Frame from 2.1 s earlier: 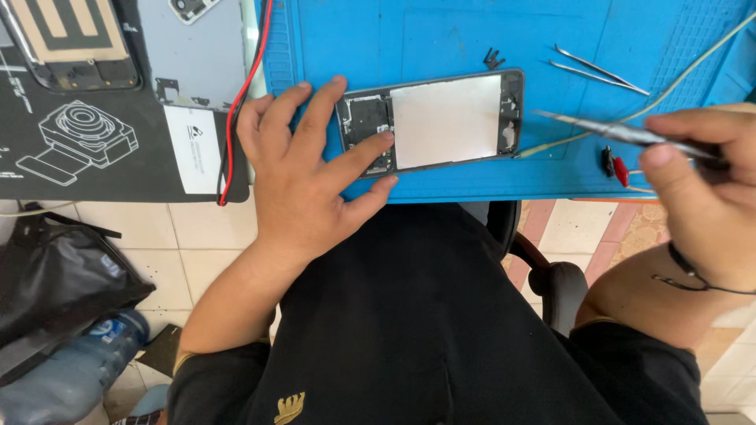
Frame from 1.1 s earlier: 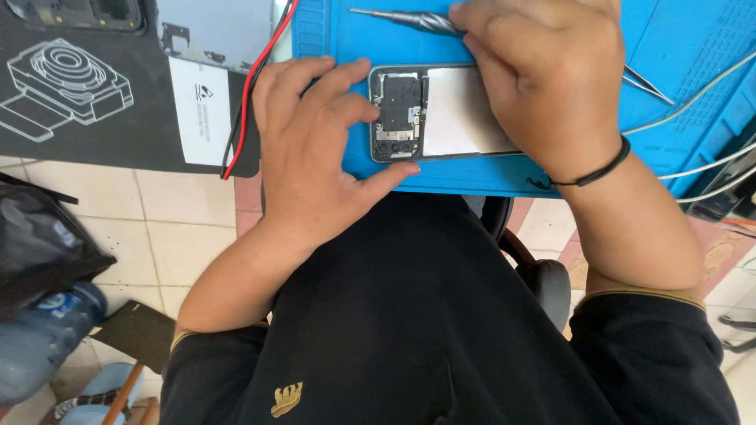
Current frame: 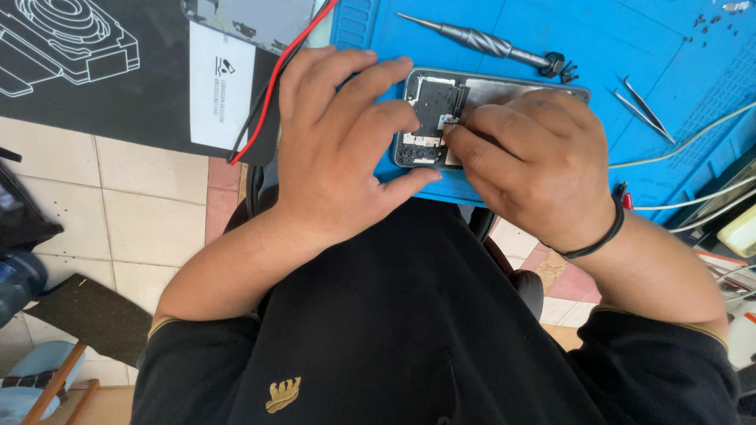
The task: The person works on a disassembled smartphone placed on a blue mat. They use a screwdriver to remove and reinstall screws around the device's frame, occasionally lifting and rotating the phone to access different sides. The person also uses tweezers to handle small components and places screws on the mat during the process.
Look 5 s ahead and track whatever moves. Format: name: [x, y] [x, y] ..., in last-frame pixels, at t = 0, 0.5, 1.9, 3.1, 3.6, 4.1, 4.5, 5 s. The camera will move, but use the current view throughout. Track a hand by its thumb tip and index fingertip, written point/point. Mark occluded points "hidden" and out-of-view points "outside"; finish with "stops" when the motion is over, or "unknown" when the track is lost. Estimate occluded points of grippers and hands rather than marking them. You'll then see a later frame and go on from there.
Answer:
smartphone with back cover removed: [491, 125] [491, 125] [484, 125] [470, 188] [489, 206] [487, 204] [493, 201] [513, 202]
left hand: [430, 171]/[407, 123] [432, 168]/[407, 122] [441, 175]/[416, 71] [429, 199]/[414, 172] [477, 237]/[484, 212] [484, 238]/[483, 219] [480, 230]/[485, 208] [523, 241]/[538, 220]
right hand: [465, 151]/[450, 134] [464, 143]/[459, 115] [455, 161]/[464, 79] [501, 212]/[526, 176] [502, 238]/[528, 208] [489, 236]/[509, 219] [509, 238]/[535, 205] [515, 241]/[541, 211]

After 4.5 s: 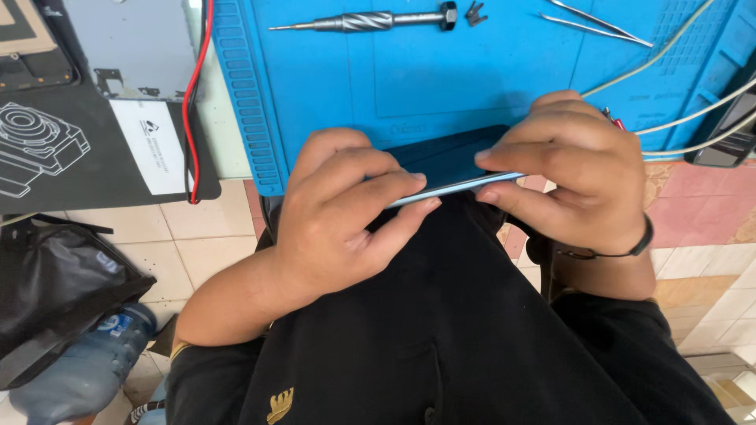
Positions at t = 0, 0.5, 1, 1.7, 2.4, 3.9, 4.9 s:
smartphone with back cover removed: [446, 169] [470, 165] [480, 163] [453, 169] [425, 174] [456, 93] [376, 54]
left hand: [433, 203]/[421, 180] [470, 205]/[471, 180] [491, 196]/[488, 177] [436, 205]/[424, 178] [408, 213]/[390, 178] [433, 187]/outside [396, 108]/[387, 56]
right hand: [468, 204]/[483, 162] [482, 205]/[498, 166] [488, 203]/[510, 170] [470, 202]/[492, 168] [443, 195]/[463, 172] [506, 7]/[468, 8] [412, 148]/[491, 162]

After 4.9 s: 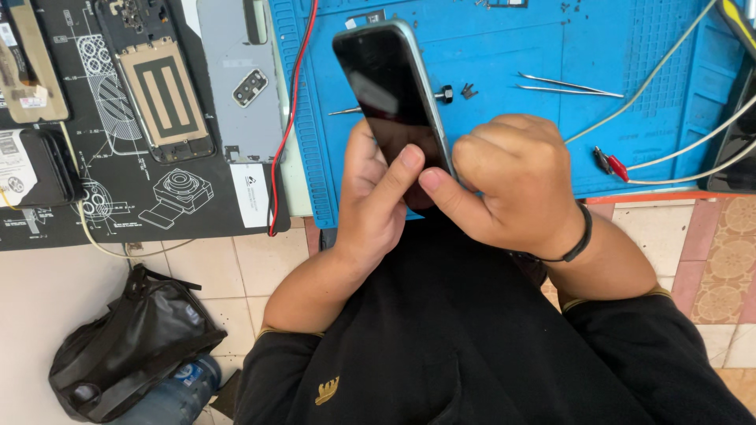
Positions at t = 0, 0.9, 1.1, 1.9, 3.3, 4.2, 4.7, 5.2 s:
smartphone with back cover removed: [396, 118] [409, 133] [406, 130] [372, 83] [418, 107] [438, 153] [452, 171] [450, 179]
left hand: [412, 152]/[407, 121] [427, 173]/[400, 108] [421, 169]/[394, 105] [389, 115]/[377, 79] [439, 147]/[411, 83] [419, 214]/[474, 130] [424, 233]/[482, 163] [421, 237]/[482, 170]
right hand: [425, 179]/[487, 186] [422, 174]/[493, 178] [420, 173]/[486, 183] [429, 194]/[493, 197] [458, 182]/[493, 100] [497, 127]/[525, 43] [474, 166]/[462, 135] [476, 174]/[460, 156]

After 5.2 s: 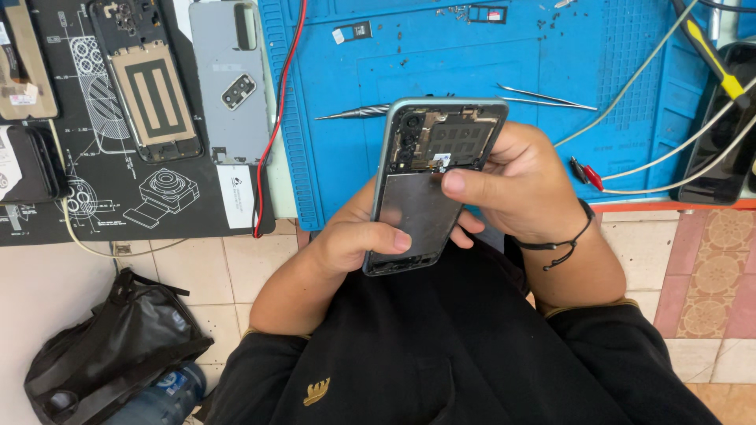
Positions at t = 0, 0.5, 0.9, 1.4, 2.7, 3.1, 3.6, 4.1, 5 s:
smartphone with back cover removed: [429, 184] [431, 216] [369, 170] [372, 170] hidden [293, 162] [307, 185] [349, 192] [412, 166]
left hand: [399, 239]/[461, 177] [406, 252]/[451, 190] [356, 191]/[390, 123] [342, 164]/[408, 155] [306, 151]/[340, 169] [240, 210]/[283, 163] [273, 218]/[317, 157] [382, 266]/[340, 159] [359, 252]/[358, 228]
right hand: [453, 180]/[438, 162] [453, 198]/[442, 178] [429, 246]/[451, 203] [430, 223]/[434, 224] [408, 278]/[424, 249] [390, 290]/[394, 278] [732, 173]/[718, 168] [596, 187]/[633, 146] [470, 203]/[446, 126]

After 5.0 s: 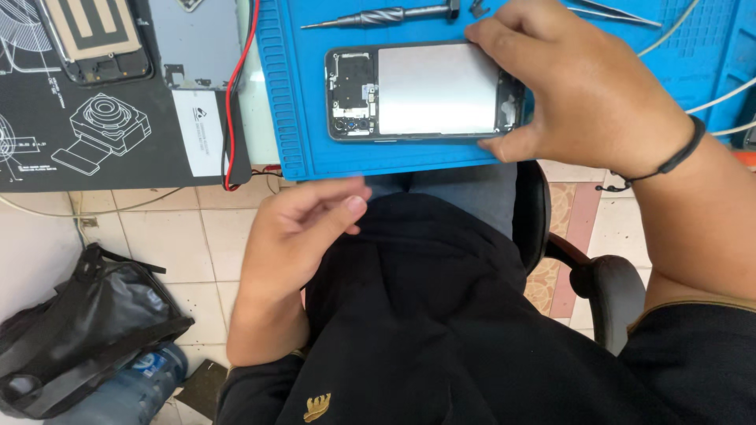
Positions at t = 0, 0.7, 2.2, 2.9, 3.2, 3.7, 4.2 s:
smartphone with back cover removed: [423, 92] [411, 80] stops
silver precision screwdriver: [382, 17] [382, 17] hidden outside [718, 28] [597, 170] [557, 201]
left hand: [354, 205]/[353, 178] [330, 227]/[298, 222] [347, 150]/[285, 103] [349, 150]/[299, 104] [369, 162]/[301, 97] [468, 193]/[404, 31] [465, 209]/[423, 104]
right hand: [490, 144]/[468, 36] [560, 13]/outside outside outside [745, 69]/[751, 39] [617, 172]/[600, 152] [575, 221]/[579, 191]

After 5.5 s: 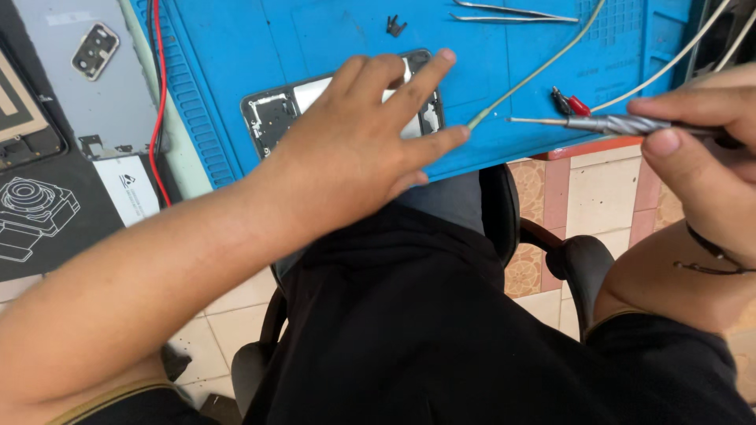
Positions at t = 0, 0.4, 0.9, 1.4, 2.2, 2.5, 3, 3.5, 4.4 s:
silver precision screwdriver: [632, 125] [598, 105] [543, 101] [508, 84] [464, 90] [447, 84] stops
left hand: [422, 183]/[456, 131] [415, 171]/[441, 131] [422, 174]/[441, 138] stops
right hand: [647, 142]/[645, 112] [603, 120]/[606, 83] [568, 112]/[567, 83] [536, 94]/[540, 75] [506, 112]/[535, 94] [501, 99]/[520, 62] [515, 92]/[520, 67] [459, 87]/[465, 70] [524, 105]/[521, 88]

